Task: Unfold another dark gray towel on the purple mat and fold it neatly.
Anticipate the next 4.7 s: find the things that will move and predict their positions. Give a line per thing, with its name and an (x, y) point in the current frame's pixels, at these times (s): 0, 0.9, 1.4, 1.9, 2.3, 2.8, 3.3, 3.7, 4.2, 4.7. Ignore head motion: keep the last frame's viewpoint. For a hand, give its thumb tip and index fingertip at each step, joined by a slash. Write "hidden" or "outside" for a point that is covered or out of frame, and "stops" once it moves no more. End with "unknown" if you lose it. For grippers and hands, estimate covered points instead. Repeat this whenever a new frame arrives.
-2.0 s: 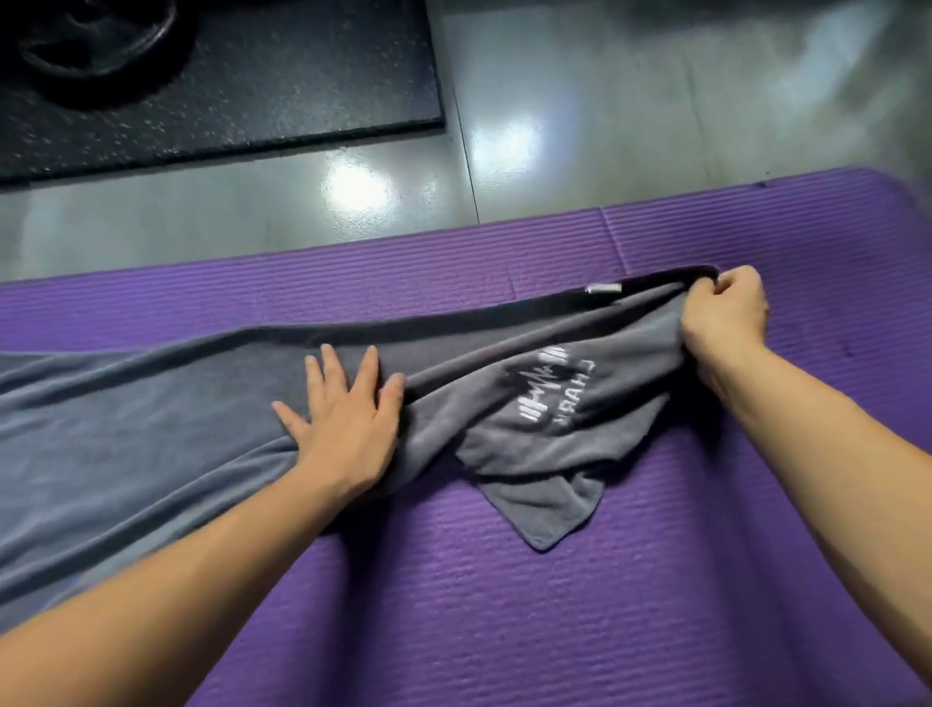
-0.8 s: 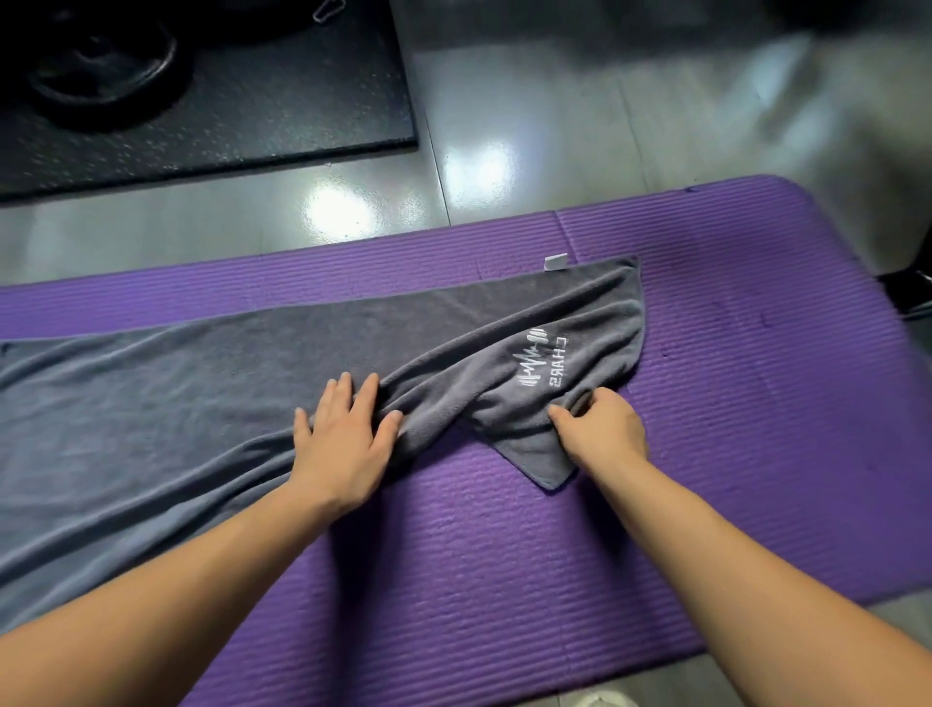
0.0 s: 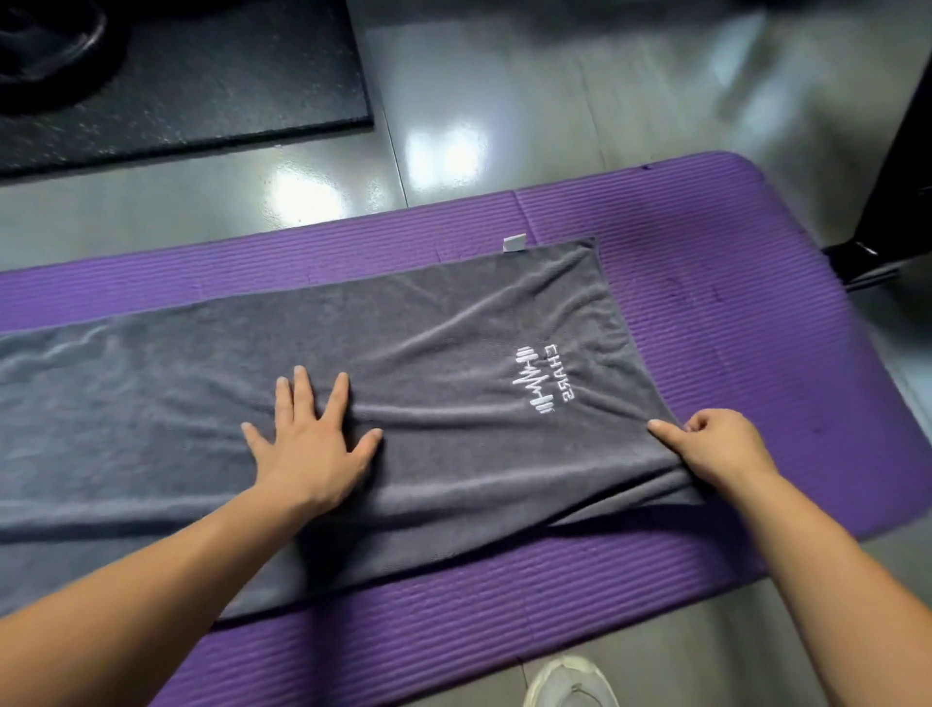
dark gray towel with white logo: (240, 423) (270, 413) (282, 414) (308, 422) (265, 434) (256, 433) (272, 441) (273, 447) (279, 438) (318, 436)
left hand: (378, 428)/(340, 372) (395, 399)/(352, 350) (378, 398)/(330, 349) (300, 599)/(294, 595) (295, 609)/(289, 578) (272, 572)/(275, 579) (284, 607)/(278, 616) (330, 576)/(318, 572) (462, 550)/(457, 474) (514, 523)/(510, 460)
right hand: (649, 422)/(694, 448) (636, 375)/(661, 400) (641, 413)/(668, 398) (396, 598)/(404, 573) (387, 541)/(391, 548) (388, 558)/(395, 543) (434, 573)/(427, 580) (485, 540)/(488, 543) (655, 455)/(701, 456) (692, 463)/(689, 454)

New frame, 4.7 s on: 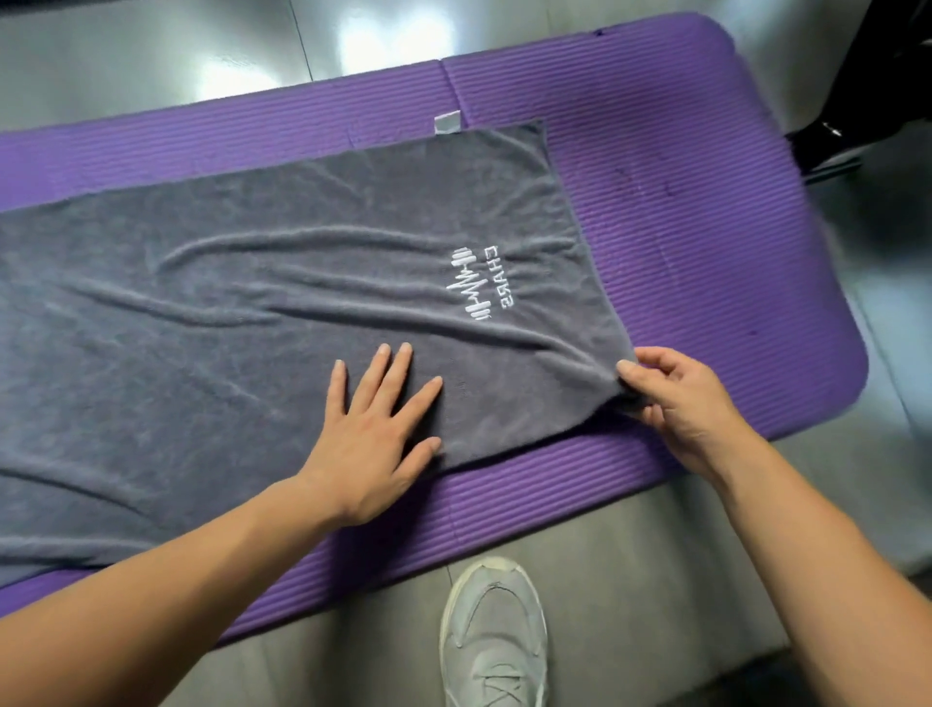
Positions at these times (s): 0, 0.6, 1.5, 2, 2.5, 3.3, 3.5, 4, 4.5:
dark gray towel with white logo: (197, 350) (182, 352) (100, 376) (27, 410) outside outside outside outside (8, 406)
left hand: (436, 435)/(436, 373) (445, 448)/(408, 363) outside outside outside outside outside outside outside
right hand: (619, 366)/(621, 359) (620, 368)/(644, 376) (123, 461)/(131, 433) outside outside outside outside outside outside

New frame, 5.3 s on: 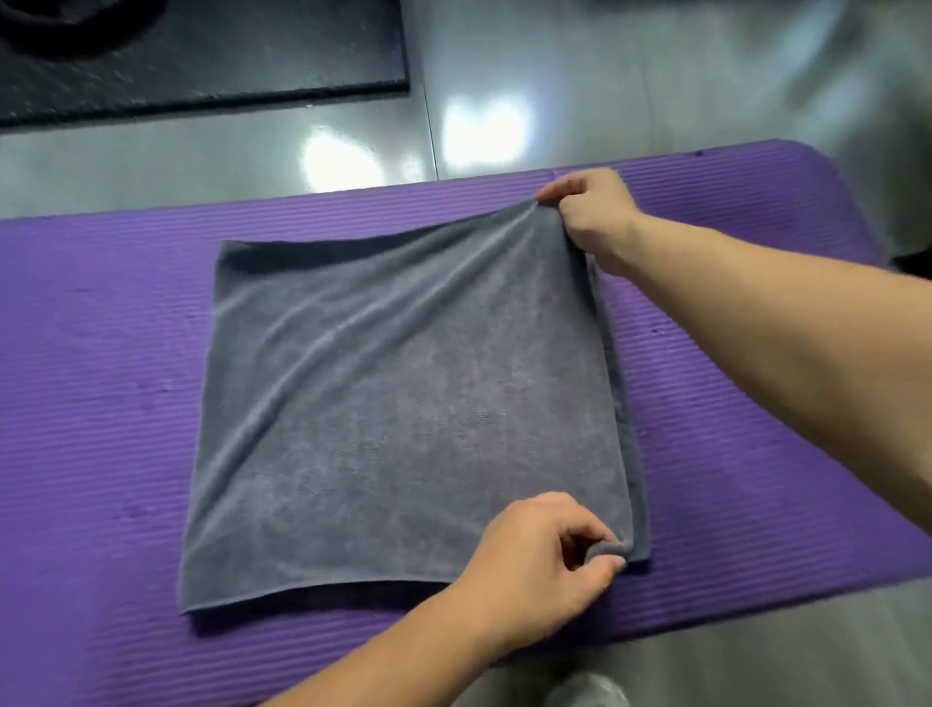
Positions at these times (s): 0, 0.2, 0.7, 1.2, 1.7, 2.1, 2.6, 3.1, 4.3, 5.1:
dark gray towel with white logo: (415, 401) (422, 404) (429, 396) (421, 394) (441, 406) (448, 404) (448, 403) (443, 400) (423, 374) (428, 393)
left hand: (623, 557)/(616, 551) (650, 555)/(644, 548) (663, 541)/(658, 535) (675, 533)/(656, 532) (376, 295)/(375, 267) (278, 259)/(266, 257) (270, 251)/(245, 238) (245, 241)/(220, 243) (241, 452)/(224, 491) (245, 509)/(212, 535)
right hand: (574, 214)/(534, 203) (586, 226)/(558, 217) (595, 235)/(571, 231) (587, 238)/(570, 231) (586, 234)/(576, 228) (586, 238)/(575, 231) (575, 241)/(596, 246) (567, 232)/(588, 239) (598, 374)/(612, 405) (630, 455)/(647, 450)

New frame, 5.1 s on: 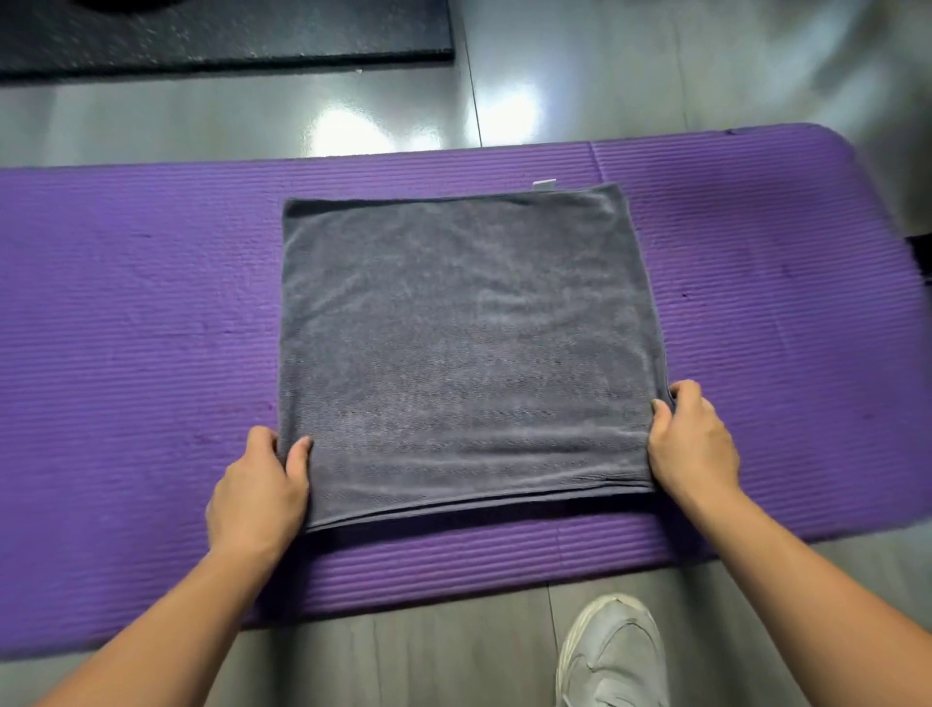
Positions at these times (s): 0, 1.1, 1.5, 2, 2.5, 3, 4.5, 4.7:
dark gray towel with white logo: (469, 347) (442, 358) (332, 328) (379, 316) (451, 312) (470, 318) (436, 314) (430, 315)
left hand: (306, 440)/(276, 461) (302, 486)/(293, 494) (154, 466)/(147, 469) (352, 436)/(349, 435) (535, 447)/(528, 447) (570, 451)/(556, 454) (260, 312)/(228, 313) (268, 297)/(246, 293)
right hand: (660, 405)/(675, 402) (279, 206)/(287, 201) (162, 158)/(160, 140) (322, 93)/(310, 98) (526, 166)/(508, 152) (552, 192)/(520, 174) (514, 266)/(544, 267) (554, 305)/(569, 302)

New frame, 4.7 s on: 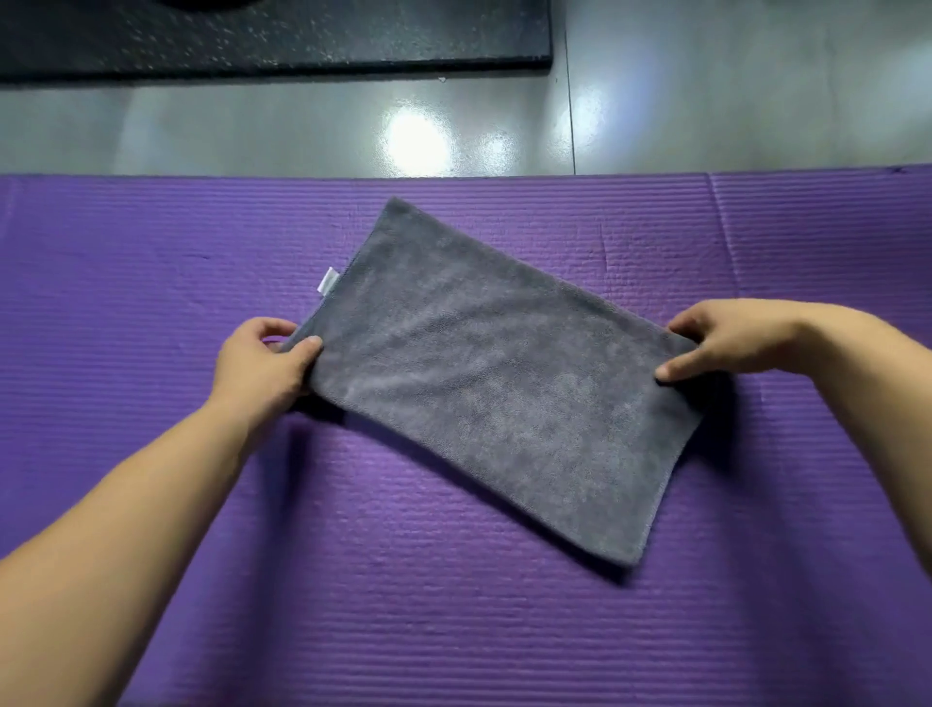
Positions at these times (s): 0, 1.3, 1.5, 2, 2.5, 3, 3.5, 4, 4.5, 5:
dark gray towel with white logo: (498, 372) (522, 367) (522, 367) (524, 366) (527, 365) (529, 327) (523, 307) stops
left hand: (322, 338)/(299, 331) (435, 356)/(402, 294) (423, 353)/(387, 297) (458, 492)/(458, 453) (452, 472)/(446, 455) (429, 316)/(410, 310) (428, 262)/(408, 262) (431, 264)/(425, 248) (407, 312)/(375, 264) (476, 326)/(462, 274)
right hand: (651, 379)/(670, 377) (610, 378)/(634, 322) (622, 379)/(640, 323) (577, 482)/(586, 456) (599, 459)/(606, 452) (602, 310)/(615, 313) (579, 268)/(595, 264) (499, 323)/(502, 276) (499, 326)/(501, 277) (610, 299)/(619, 250)

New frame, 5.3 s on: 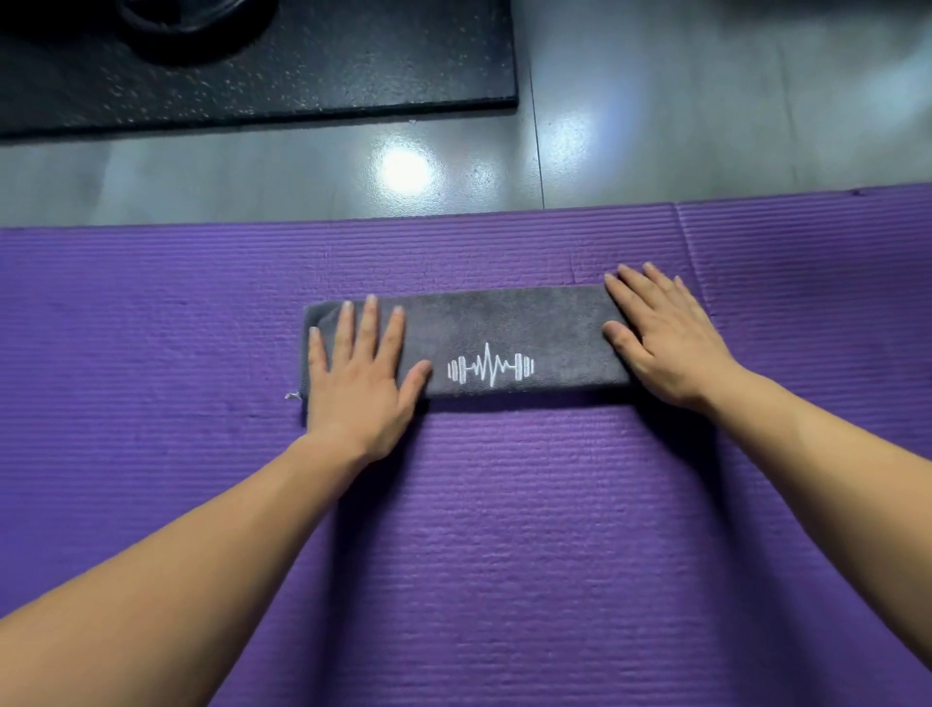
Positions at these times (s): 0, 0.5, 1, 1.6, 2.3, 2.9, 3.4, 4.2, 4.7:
dark gray towel with white logo: (498, 344) (497, 342) (496, 344) (563, 336) (569, 334) (560, 344) (539, 383) (555, 402) (548, 389)
left hand: (423, 363)/(398, 310) (345, 354)/(301, 332) (341, 318)/(339, 348) (551, 405)/(541, 325) (495, 309)/(464, 323) (495, 332)/(478, 345) (496, 416)/(484, 380) (572, 383)/(525, 351) (548, 366)/(484, 374)
right hand: (609, 326)/(610, 280) (440, 373)/(439, 335) (424, 379)/(419, 335) (552, 336)/(571, 264) (559, 349)/(550, 304) (548, 352)/(545, 322) (558, 335)/(515, 363) (592, 401)/(577, 389) (556, 380)/(586, 392)

